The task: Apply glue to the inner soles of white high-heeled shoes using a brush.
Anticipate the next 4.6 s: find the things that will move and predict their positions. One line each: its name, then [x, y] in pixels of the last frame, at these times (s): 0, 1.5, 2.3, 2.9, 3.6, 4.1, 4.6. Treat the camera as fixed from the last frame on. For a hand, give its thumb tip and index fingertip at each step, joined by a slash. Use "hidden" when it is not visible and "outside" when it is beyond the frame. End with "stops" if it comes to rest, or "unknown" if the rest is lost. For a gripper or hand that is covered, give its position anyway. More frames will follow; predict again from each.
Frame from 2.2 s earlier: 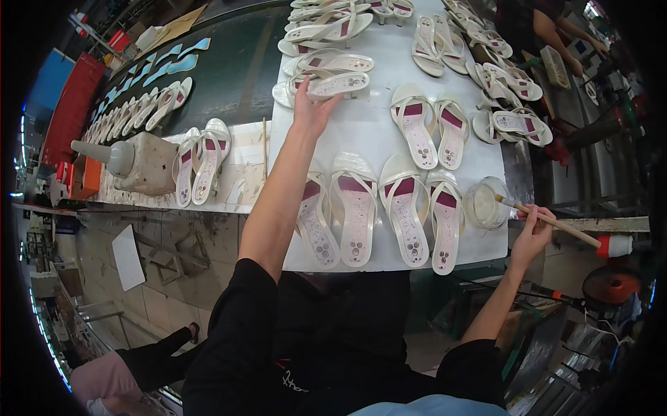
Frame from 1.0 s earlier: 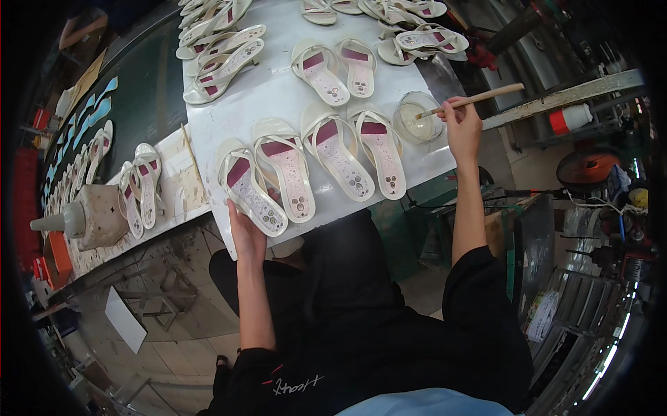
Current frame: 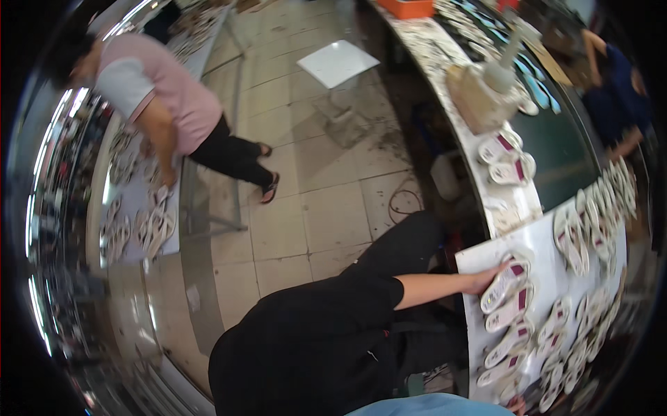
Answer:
wooden-handled glue brush: hidden hidden hidden outside [517, 404] [473, 377] [473, 372]
white heeled sandal, lilac-grey insole: [504, 283] [505, 282] [501, 277] [502, 280] [543, 281] stops
left hand: [510, 261]/[524, 275] [511, 259]/[522, 273] [506, 256]/[517, 269] [501, 257]/[509, 275] [523, 244]/[536, 284] [516, 246]/[535, 278] [516, 249]/[535, 282]
right hand: [522, 404]/[520, 404] [551, 374]/[550, 373] [556, 366]/[555, 363] [517, 400]/[518, 397] [518, 406]/[522, 400] [477, 356]/[486, 372] [478, 351]/[488, 365]

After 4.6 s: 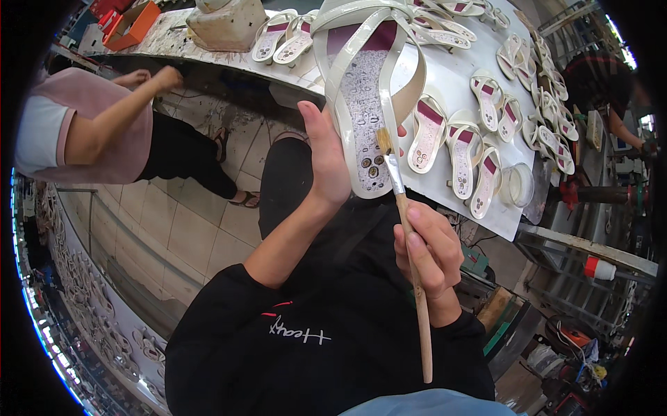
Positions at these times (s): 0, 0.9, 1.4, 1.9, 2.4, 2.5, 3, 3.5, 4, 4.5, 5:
wooden-handled glue brush: [411, 253] [405, 254] [406, 259] [408, 263] [423, 262] [429, 259] [454, 239] [474, 223] [450, 218] [439, 205] [450, 203]
white heeled sandal, lilac-grey insole: [363, 94] [346, 90] [338, 89] [335, 91] [341, 96] [344, 97] [355, 104] [372, 117] [380, 126] [396, 136] [395, 136]
left hand: [286, 103]/[386, 96] [273, 102]/[370, 88] [267, 100]/[358, 84] [267, 101]/[356, 85] [277, 104]/[363, 91] [277, 108]/[364, 92] [289, 116]/[372, 101] [311, 124]/[388, 114] [324, 125]/[396, 119] [343, 150]/[406, 131] [342, 147]/[405, 124]
right hand: [394, 225]/[418, 233] [388, 224]/[409, 228] [385, 224]/[404, 226] [380, 225]/[403, 224] [382, 219]/[408, 221] [386, 214]/[411, 218] [402, 198]/[419, 209] [427, 177]/[438, 195] [429, 181]/[450, 178] [416, 163]/[434, 163] [432, 158]/[447, 159]

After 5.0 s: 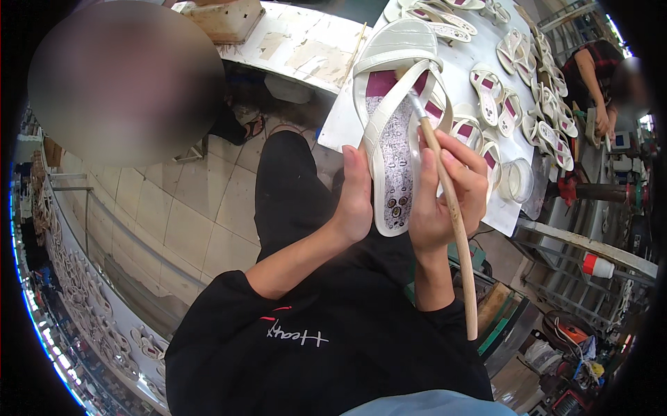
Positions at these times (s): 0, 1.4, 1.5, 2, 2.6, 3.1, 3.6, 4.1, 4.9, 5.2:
wooden-handled glue brush: [451, 200] [449, 207] [452, 207] [448, 212] [506, 230] [546, 213] [541, 205] [540, 214] [548, 221] [543, 229]
white heeled sandal, lilac-grey insole: [394, 130] [295, 63] [299, 58] [276, 30] [266, 33] stops
white heeled sandal, pink insole: [436, 109] [436, 109] [436, 109] [436, 109] [436, 109] [479, 105] [429, 78] [415, 78] [418, 44] [452, 9]
left hand: [339, 141]/[405, 117] [283, 52]/[302, 59] [280, 44]/[293, 52] [255, 20]/[258, 30] [399, 111]/[409, 129] [384, 108]/[404, 125] [384, 105]/[406, 116] [386, 101]/[410, 113] [361, 87]/[407, 101] [325, 68]/[408, 79]
right hand: [433, 153]/[449, 154] [443, 191]/[452, 189] [445, 190]/[454, 189] [436, 188]/[446, 185] [502, 201]/[513, 205] [537, 192]/[536, 201] [534, 191]/[533, 198] [532, 195]/[531, 199] [553, 215]/[548, 204] [550, 221]/[549, 209]

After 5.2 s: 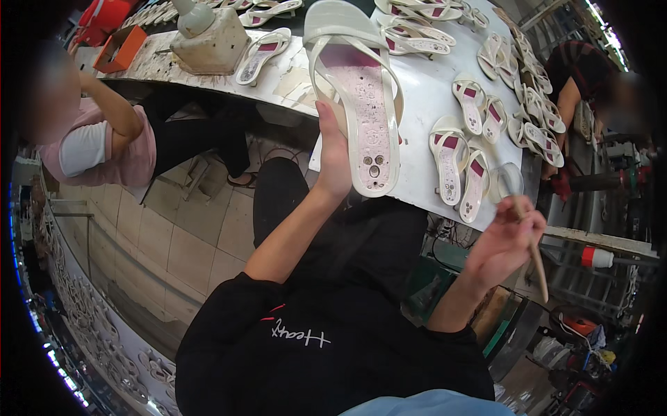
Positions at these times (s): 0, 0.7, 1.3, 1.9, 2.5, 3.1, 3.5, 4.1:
wooden-handled glue brush: [528, 234] [401, 257] [396, 255] [393, 263] [399, 270] [436, 264] [450, 242] [462, 229]
white heeled sandal, pink insole: [361, 102] [334, 107] [323, 110] [317, 111] [319, 114] [328, 117] [339, 123] [362, 135]
left hand: [307, 104]/[386, 105] [287, 142]/[364, 112] [276, 142]/[350, 107] [268, 137]/[340, 104] [272, 137]/[339, 107] [289, 141]/[354, 118] [300, 145]/[358, 120] [328, 162]/[366, 130]
right hand: [534, 226]/[533, 214] [385, 241]/[410, 244] [380, 237]/[402, 236] [374, 236]/[395, 234] [373, 233]/[393, 232] [391, 216]/[405, 226] [405, 203]/[413, 220] [433, 191]/[433, 209]

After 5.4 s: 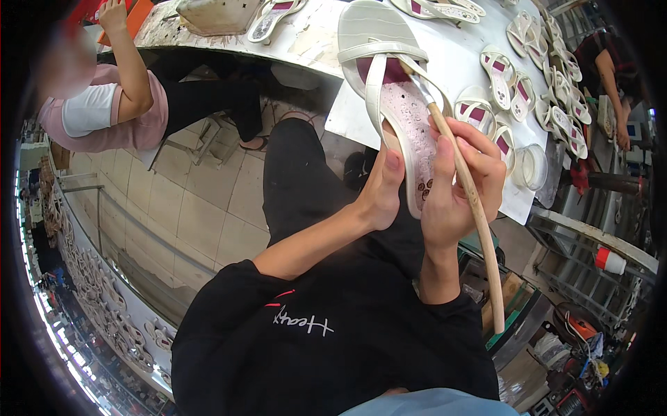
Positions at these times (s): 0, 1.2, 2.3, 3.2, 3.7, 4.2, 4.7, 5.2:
wooden-handled glue brush: [469, 187] [480, 188] [556, 225] [478, 203] [480, 200] [472, 203] [473, 203] [502, 213]
white heeled sandal, pink insole: [401, 106] [404, 111] [415, 130] [414, 122] [413, 124] [415, 125] [398, 113] [316, 28]
left hand: [391, 156]/[420, 111] [379, 130]/[432, 111] [339, 83]/[444, 103] [377, 156]/[434, 129] [384, 173]/[435, 131] [380, 169]/[435, 137] [362, 133]/[420, 116] [304, 9]/[330, 29]
right hand: [445, 143]/[462, 143] [453, 137]/[467, 139] [579, 265]/[567, 236] [455, 174]/[476, 168] [456, 167]/[476, 164] [449, 170]/[469, 165] [459, 181]/[478, 177] [496, 203]/[505, 199]

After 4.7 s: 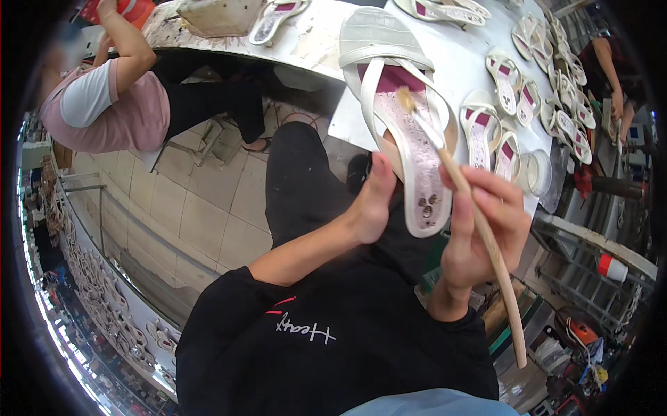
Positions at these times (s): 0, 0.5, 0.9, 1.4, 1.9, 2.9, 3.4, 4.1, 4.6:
wooden-handled glue brush: [479, 218] [506, 225] [497, 211] [559, 228] [568, 217] [563, 213] [556, 212] [566, 209] [560, 224]
white heeled sandal, pink insole: [404, 123] [319, 31] [304, 24] [322, 17] stops
white heeled sandal, pale lilac insole: [479, 127] [479, 127] [479, 127] [479, 127] [489, 135] [442, 125] [438, 126] [442, 128] [432, 126]
left hand: [368, 146]/[427, 126] [307, 11]/[335, 32] [297, 9]/[293, 20] [433, 113]/[432, 112] [472, 130]/[473, 141] [413, 114]/[429, 134] [410, 117]/[425, 135] [406, 108]/[429, 139] [405, 112]/[431, 138]
right hand: [466, 196]/[485, 193] [501, 214]/[510, 210] [480, 192]/[492, 191] [563, 212]/[563, 213] [561, 195]/[562, 202] [558, 191]/[555, 199] [549, 192]/[552, 194] [556, 193]/[558, 194] [557, 207]/[557, 205]

